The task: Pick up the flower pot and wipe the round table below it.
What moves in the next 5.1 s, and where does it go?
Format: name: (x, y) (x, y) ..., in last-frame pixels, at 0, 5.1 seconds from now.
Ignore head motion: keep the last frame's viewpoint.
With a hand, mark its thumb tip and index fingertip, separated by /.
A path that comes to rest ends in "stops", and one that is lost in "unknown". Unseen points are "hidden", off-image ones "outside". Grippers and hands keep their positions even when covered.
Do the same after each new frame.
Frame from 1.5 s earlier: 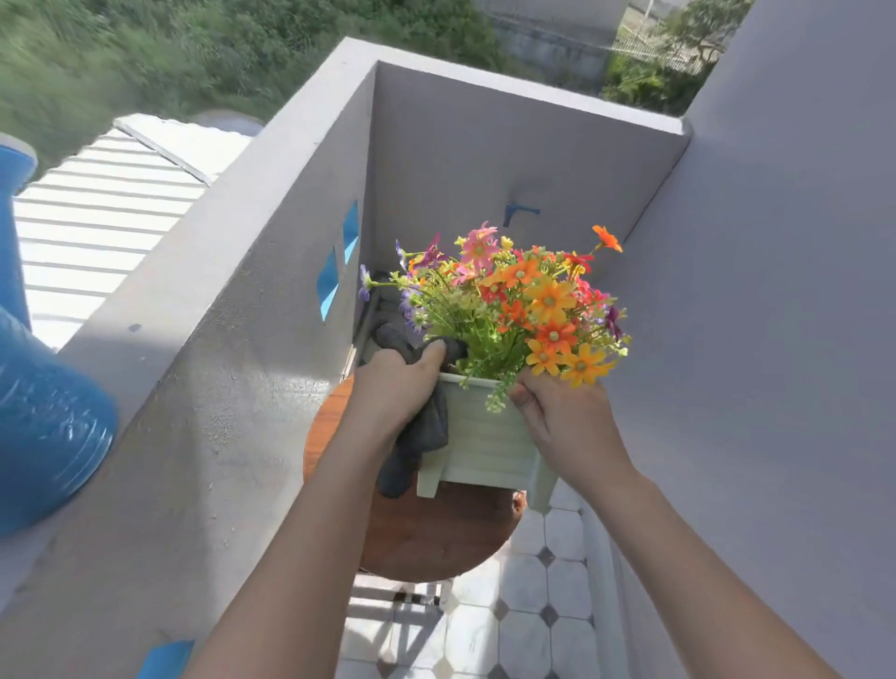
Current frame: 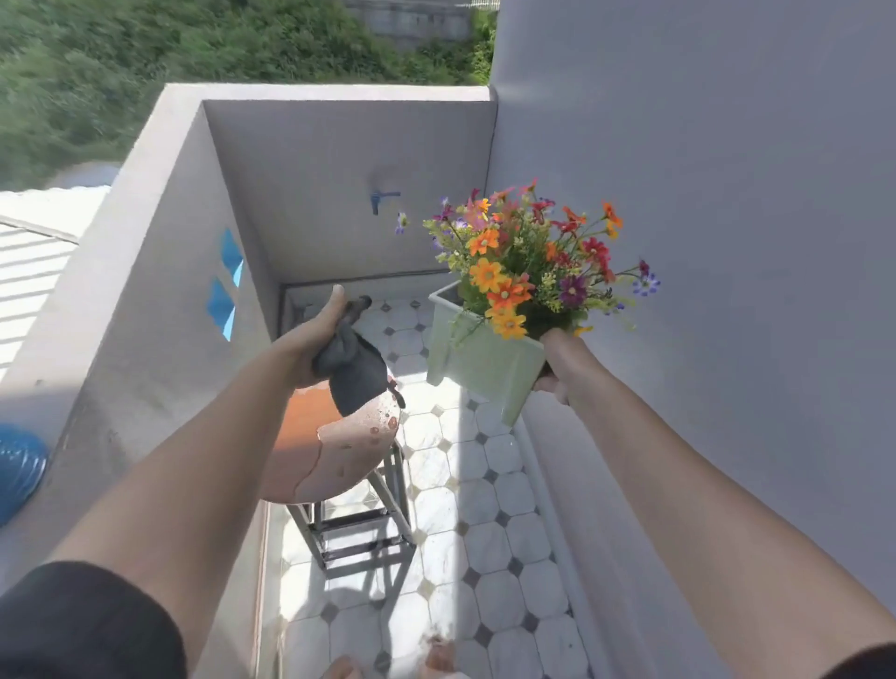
pale green flower pot with colorful flowers: (507, 305) (488, 324)
dark gray and yellow cloth: (354, 367) (364, 414)
left hand: (358, 288)/(374, 319) (346, 434)/(355, 404)
right hand: (543, 343)/(525, 346) (500, 372)/(495, 372)

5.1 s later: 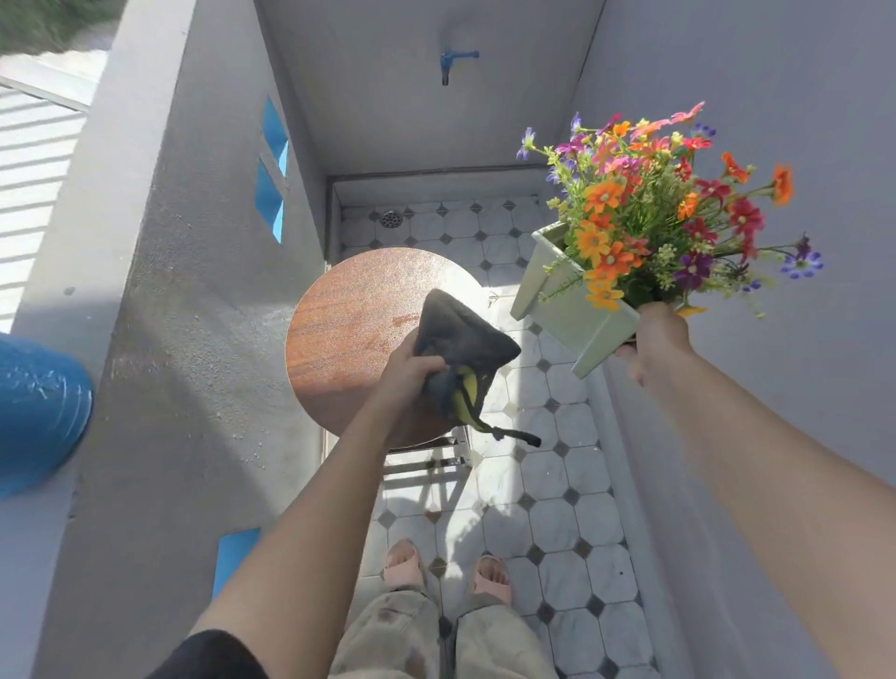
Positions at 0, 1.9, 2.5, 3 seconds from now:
pale green flower pot with colorful flowers: (627, 249) (618, 222) stops
dark gray and yellow cloth: (459, 357) (356, 329) (395, 411) (410, 291)
left hand: (440, 381)/(447, 343) (359, 309)/(358, 283) (406, 412)/(422, 394) (427, 288)/(434, 265)
right hand: (639, 316)/(624, 313) (620, 294)/(622, 297) (625, 285)/(629, 282) (620, 291)/(621, 286)

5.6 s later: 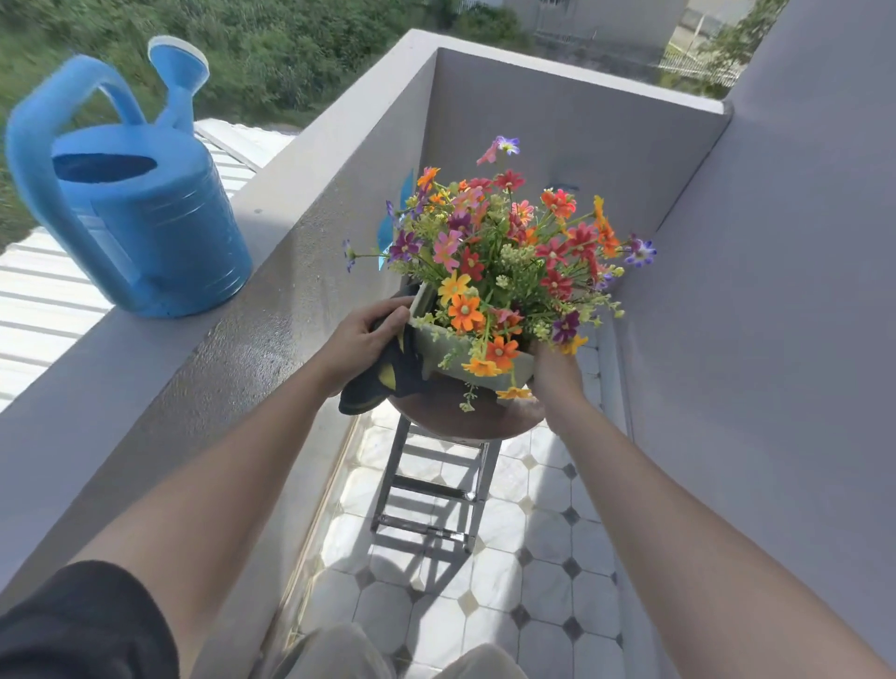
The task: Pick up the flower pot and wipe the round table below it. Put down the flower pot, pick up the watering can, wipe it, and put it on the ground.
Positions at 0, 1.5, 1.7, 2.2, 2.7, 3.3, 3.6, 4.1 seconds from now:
pale green flower pot with colorful flowers: (490, 294) (526, 259) stops
dark gray and yellow cloth: (385, 375) outside (51, 89) (165, 179) (172, 146) (151, 74) outside outside
blue watering can: (140, 210) (140, 210) (140, 210) (140, 210) (172, 178) (113, 55) outside outside
left hand: (404, 309)/(421, 302) outside outside (95, 108)/(86, 126) (164, 123)/(119, 108) (139, 28)/(109, 46) outside outside
right hand: (532, 346)/(522, 360) outside outside/(144, 1) (210, 120)/(232, 147) (218, 169)/(212, 137) (209, 105)/(236, 74) outside outside

